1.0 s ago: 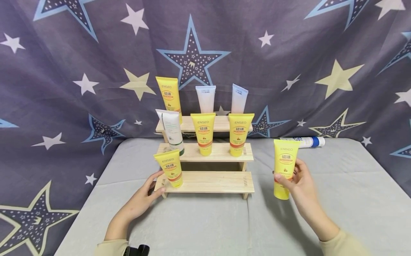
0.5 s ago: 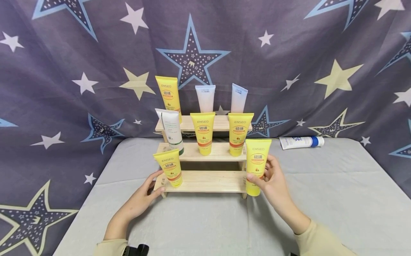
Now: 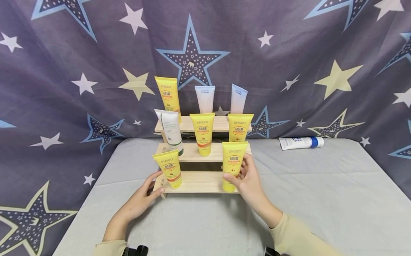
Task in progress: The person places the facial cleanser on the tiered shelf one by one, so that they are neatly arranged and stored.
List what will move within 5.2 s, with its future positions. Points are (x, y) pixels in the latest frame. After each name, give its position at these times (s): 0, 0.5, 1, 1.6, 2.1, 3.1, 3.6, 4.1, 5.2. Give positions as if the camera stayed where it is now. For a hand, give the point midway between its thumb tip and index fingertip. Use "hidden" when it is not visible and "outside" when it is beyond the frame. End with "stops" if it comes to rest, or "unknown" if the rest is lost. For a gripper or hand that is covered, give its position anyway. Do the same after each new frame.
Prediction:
yellow facial cleanser tube: (232, 165) (217, 165) (207, 165) (205, 168) stops
right hand: (225, 164) (210, 163) (200, 164) (198, 167) (210, 167) (272, 158) (289, 149) (298, 140) (290, 142)

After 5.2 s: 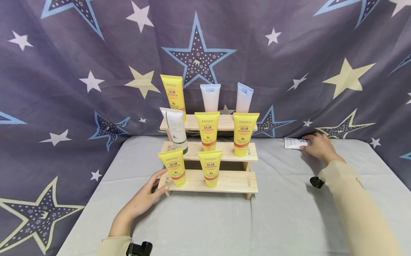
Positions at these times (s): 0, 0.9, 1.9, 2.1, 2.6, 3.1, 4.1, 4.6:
white cleanser tube with blue cap: (304, 144) (303, 149) (305, 157) (303, 160) (296, 166) (283, 170) (253, 168) (248, 165)
right hand: (297, 142) (294, 148) (300, 158) (298, 161) (291, 166) (278, 170) (248, 164) (243, 160)

